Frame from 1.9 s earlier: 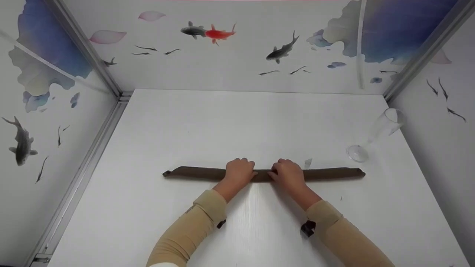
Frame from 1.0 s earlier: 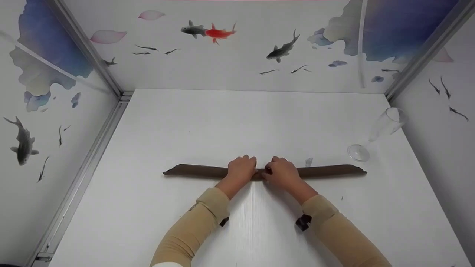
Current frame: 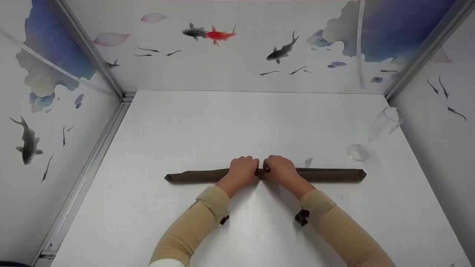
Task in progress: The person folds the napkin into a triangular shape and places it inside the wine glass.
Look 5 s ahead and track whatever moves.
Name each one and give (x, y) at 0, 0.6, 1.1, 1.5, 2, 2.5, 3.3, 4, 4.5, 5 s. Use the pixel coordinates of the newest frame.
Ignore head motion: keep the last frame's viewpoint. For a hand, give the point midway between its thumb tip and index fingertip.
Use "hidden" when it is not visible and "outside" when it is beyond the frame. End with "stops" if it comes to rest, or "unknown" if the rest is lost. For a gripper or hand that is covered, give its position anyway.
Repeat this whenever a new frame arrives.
brown cloth napkin: (262, 174) (261, 157) (262, 138) (264, 121) (266, 104) (261, 126) (259, 130) (261, 131) (259, 130) (263, 133)
left hand: (258, 174) (259, 155) (260, 138) (262, 121) (265, 106) (264, 100) (259, 99) (259, 98) (259, 99) (255, 99)
right hand: (267, 175) (268, 158) (270, 142) (273, 124) (275, 107) (275, 100) (276, 100) (275, 103) (274, 107) (266, 111)

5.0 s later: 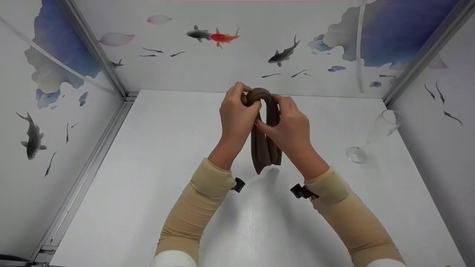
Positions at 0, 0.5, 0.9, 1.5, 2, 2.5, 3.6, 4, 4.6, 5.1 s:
brown cloth napkin: (264, 132) (263, 129) (267, 128) (264, 129) (259, 134) (260, 137) (262, 138) (248, 132) (234, 132) (221, 132)
left hand: (258, 98) (257, 99) (262, 101) (266, 128) (264, 134) (263, 137) (266, 132) (250, 125) (236, 125) (224, 127)
right hand: (268, 110) (268, 108) (272, 106) (273, 113) (270, 117) (264, 119) (270, 122) (305, 128) (369, 121) (389, 120)

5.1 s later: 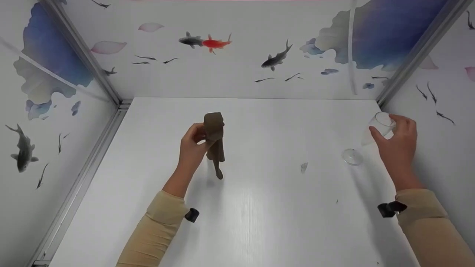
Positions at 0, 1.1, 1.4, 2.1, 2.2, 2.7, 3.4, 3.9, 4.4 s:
brown cloth napkin: (215, 139) (205, 139) (206, 138) (213, 137) (214, 137) (214, 136) (216, 134) (222, 131) (231, 125)
clear wine glass: (373, 133) (371, 133) (360, 132) (313, 137) (308, 137) (276, 139) (261, 141) (260, 143) (261, 147)
left hand: (218, 134) (209, 134) (209, 134) (214, 132) (215, 132) (216, 132) (215, 132) (220, 129) (228, 125)
right hand: (382, 123) (382, 123) (371, 122) (323, 126) (316, 126) (284, 129) (268, 131) (268, 134) (273, 131)

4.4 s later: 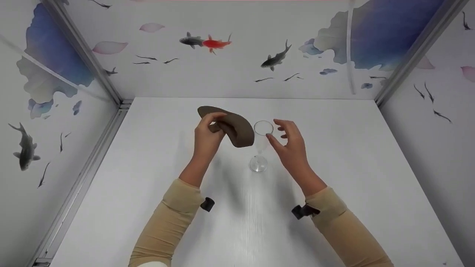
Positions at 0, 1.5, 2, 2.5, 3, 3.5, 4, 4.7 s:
brown cloth napkin: (231, 124) (247, 99) (254, 92) (256, 84) (259, 78) (261, 87) (264, 94) (263, 104)
left hand: (228, 124) (241, 106) (245, 98) (253, 93) (259, 95) (263, 90) (267, 100) (265, 107)
right hand: (273, 130) (254, 138) (262, 132) (266, 123) (270, 118) (270, 118) (271, 123) (269, 128)

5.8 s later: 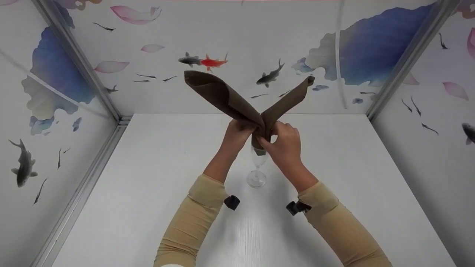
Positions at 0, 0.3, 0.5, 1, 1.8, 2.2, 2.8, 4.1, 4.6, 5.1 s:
brown cloth napkin: (260, 122) (261, 125) (260, 127) (260, 132) (259, 128) (261, 130) (261, 133) (261, 136) (260, 136) (261, 141)
left hand: (261, 122) (261, 127) (261, 129) (261, 132) (260, 129) (262, 130) (261, 133) (262, 138) (256, 131) (254, 153)
right hand: (266, 134) (266, 137) (265, 139) (267, 143) (265, 136) (266, 138) (267, 141) (266, 147) (267, 143) (274, 139)

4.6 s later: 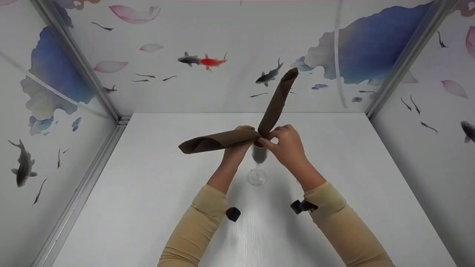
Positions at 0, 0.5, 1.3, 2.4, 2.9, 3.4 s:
brown cloth napkin: (260, 135) (260, 140) (260, 139) (264, 128) (265, 124) hidden
clear wine glass: (259, 155) (260, 154) (260, 153) (264, 143) (265, 139) hidden
left hand: (256, 130) (254, 152) (258, 150) (263, 136) (265, 133) unknown
right hand: (267, 142) (274, 138) (275, 135) (279, 128) (278, 126) unknown

